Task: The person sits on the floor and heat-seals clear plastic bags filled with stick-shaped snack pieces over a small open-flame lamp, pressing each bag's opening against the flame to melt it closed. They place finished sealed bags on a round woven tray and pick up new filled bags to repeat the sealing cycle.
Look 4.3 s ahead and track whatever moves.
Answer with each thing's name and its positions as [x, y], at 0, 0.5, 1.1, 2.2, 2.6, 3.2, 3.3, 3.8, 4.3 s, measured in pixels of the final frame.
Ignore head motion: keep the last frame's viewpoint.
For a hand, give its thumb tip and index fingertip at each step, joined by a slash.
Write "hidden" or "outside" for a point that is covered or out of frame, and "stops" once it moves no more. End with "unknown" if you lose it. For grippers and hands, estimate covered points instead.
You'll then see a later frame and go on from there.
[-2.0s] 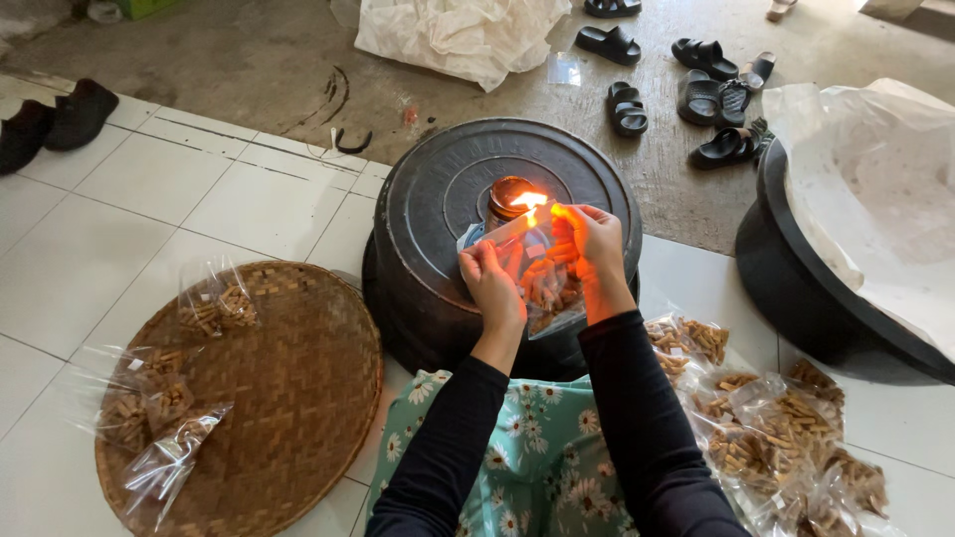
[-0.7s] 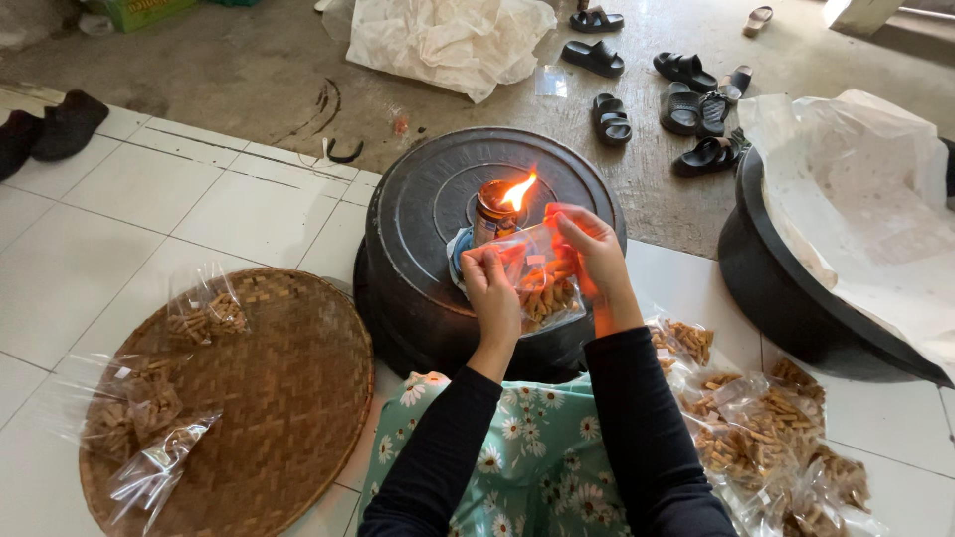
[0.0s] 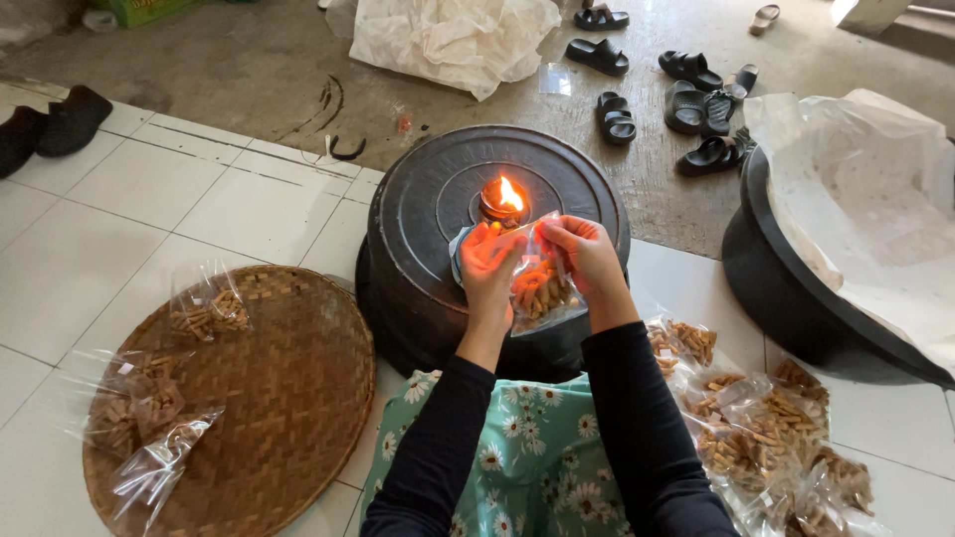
clear plastic bag of snack sticks: [540, 279] [523, 283] [495, 312] [496, 252] [539, 232] [576, 218] [578, 216] [579, 202] [582, 189]
left hand: [518, 244]/[492, 227] [495, 234]/[498, 232] [457, 259]/[458, 258] [447, 222]/[449, 223] [488, 211]/[488, 209] [529, 195]/[529, 197] [531, 193]/[529, 196] [532, 183]/[531, 183] [538, 169]/[540, 172]
right hand: [548, 226]/[544, 235] [530, 225]/[524, 230] [497, 247]/[491, 251] [503, 193]/[498, 197] [541, 177]/[539, 182] [585, 164]/[583, 168] [588, 163]/[584, 168] [591, 153]/[588, 155] [595, 145]/[594, 148]

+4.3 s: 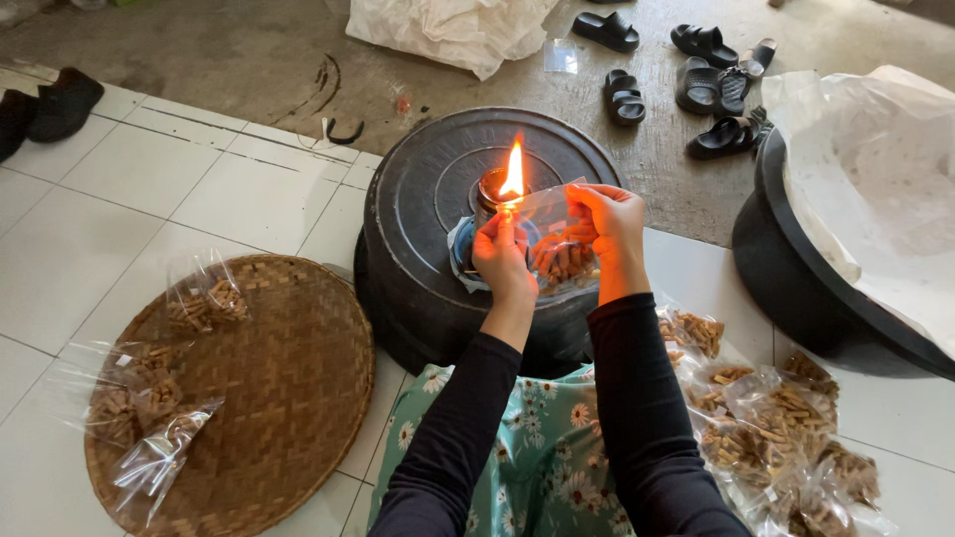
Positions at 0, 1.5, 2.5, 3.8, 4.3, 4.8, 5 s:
clear plastic bag of snack sticks: [560, 243] [540, 250] [512, 278] [550, 283] [498, 296] [510, 377] [549, 452]
left hand: [505, 215]/[507, 218] [494, 224]/[497, 222] [444, 253]/[444, 255] [492, 240]/[493, 235] [431, 264]/[432, 264] [440, 325]/[438, 323] [491, 417]/[453, 368]
right hand: [577, 189]/[575, 192] [561, 199]/[560, 200] [525, 212]/[519, 213] [577, 216]/[575, 217] [516, 229]/[511, 231] [557, 328]/[550, 325] [601, 397]/[602, 386]

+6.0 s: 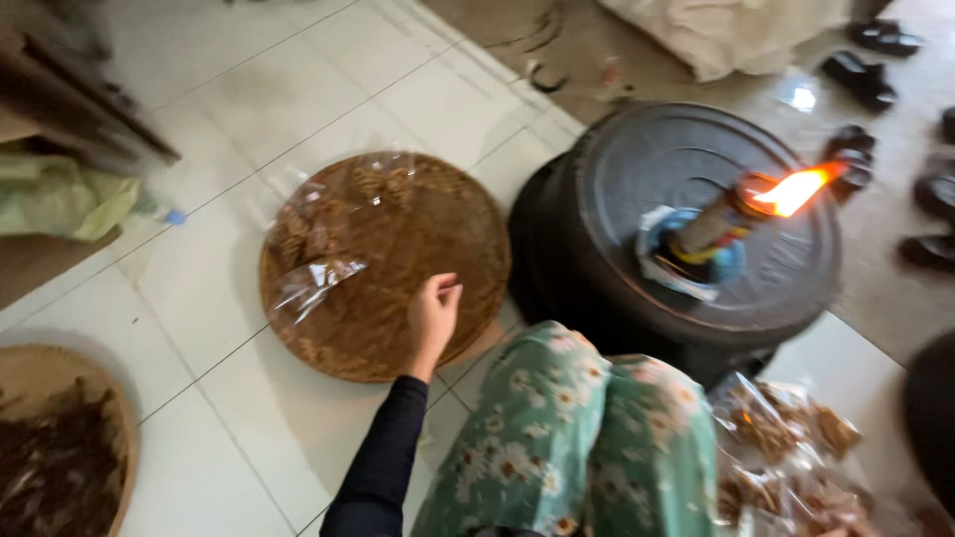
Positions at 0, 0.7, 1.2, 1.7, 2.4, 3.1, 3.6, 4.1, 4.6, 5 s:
clear plastic bag of snack sticks: [316, 283] [315, 289] [485, 271] [712, 424] [738, 391] [735, 404] [743, 386] [723, 434] [648, 452] [647, 452]
left hand: [460, 284]/[452, 275] [324, 279]/[325, 278] [444, 274]/[451, 284] [678, 396]/[672, 338] [658, 335]/[650, 330] [687, 348]/[680, 340] [671, 355]/[692, 326] [650, 425]/[642, 415] [629, 403]/[627, 391] [635, 400]/[630, 398]

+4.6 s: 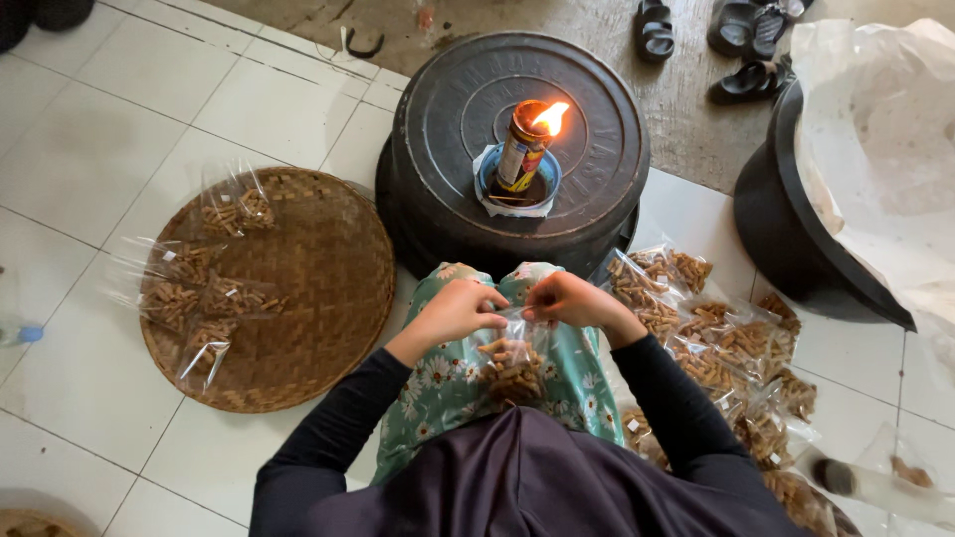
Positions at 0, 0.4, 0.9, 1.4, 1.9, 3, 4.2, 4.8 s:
clear plastic bag of snack sticks: [512, 359] [511, 362] [506, 361] [509, 366] [513, 364] [507, 361] [552, 210] [550, 209]
left hand: [499, 324]/[497, 315] [502, 320]/[500, 319] [503, 319]/[500, 318] [488, 331]/[484, 331] [510, 336]/[511, 317] [499, 321]/[500, 322] [529, 167]/[526, 177] [528, 164]/[526, 173]
right hand: [527, 317]/[534, 321] [526, 319]/[534, 318] [510, 321]/[512, 315] [523, 332]/[528, 327] [529, 333]/[530, 330] [534, 325]/[524, 320] [559, 151]/[554, 155] [558, 150]/[554, 153]

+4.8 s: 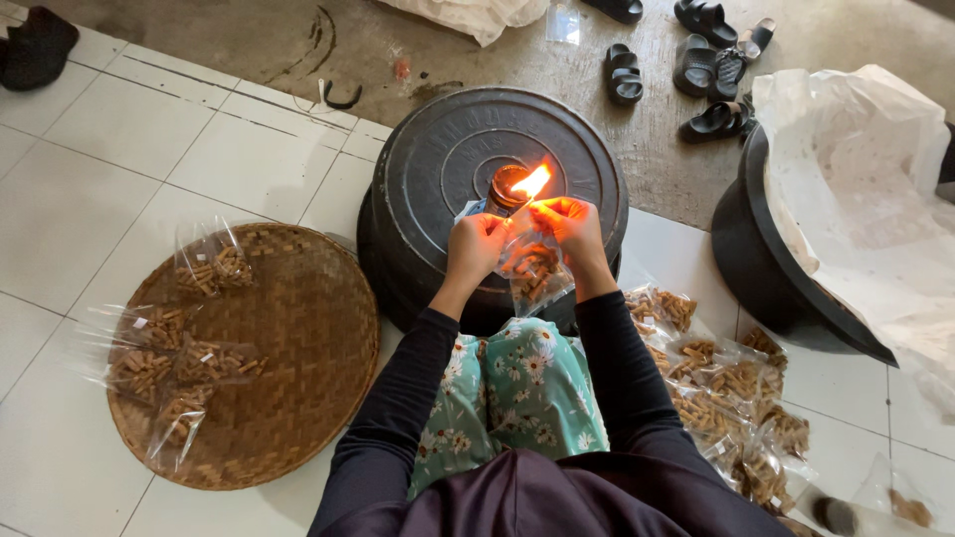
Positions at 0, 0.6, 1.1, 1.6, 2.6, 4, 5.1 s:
clear plastic bag of snack sticks: [533, 264] [535, 257] [537, 251] [537, 247] [541, 243] [536, 241] [553, 230]
left hand: [509, 222]/[507, 230] [511, 217]/[511, 224] [511, 213]/[508, 217] [508, 210]/[504, 213] [509, 209]/[506, 211] [500, 209]/[489, 204] [512, 204]/[483, 197]
right hand: [538, 207]/[534, 209] [544, 201]/[539, 202] [548, 197]/[543, 198] [554, 193]/[550, 193] [560, 190]/[557, 191] [554, 184]/[552, 185] [574, 173]/[574, 177]

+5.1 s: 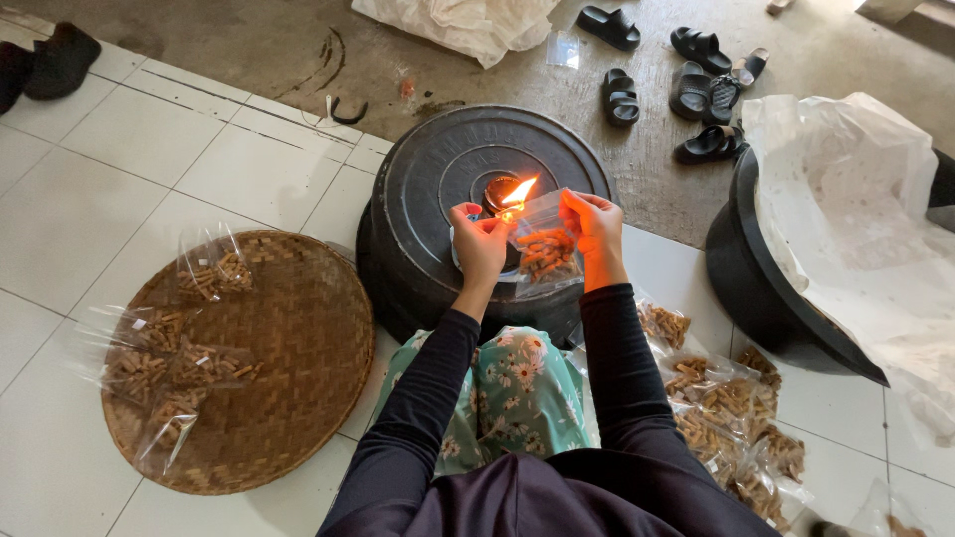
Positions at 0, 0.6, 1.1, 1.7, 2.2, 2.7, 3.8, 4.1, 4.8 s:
clear plastic bag of snack sticks: [546, 243] [551, 245] [558, 244] [565, 244] [565, 245] [555, 244] [524, 256] [518, 260] [504, 320]
left hand: [506, 217]/[478, 209] [510, 220]/[482, 215] [519, 218]/[490, 217] [527, 215]/[497, 216] [526, 216]/[497, 219] [510, 223]/[480, 226] [473, 235]/[448, 242] [465, 240]/[440, 248] [450, 305]/[450, 300]
right hand: [567, 189]/[566, 193] [575, 190]/[574, 194] [585, 189]/[584, 193] [595, 191]/[593, 194] [594, 191]/[593, 194] [581, 190]/[580, 196] [543, 197]/[541, 199] [536, 205]/[534, 207] [544, 279]/[541, 280]

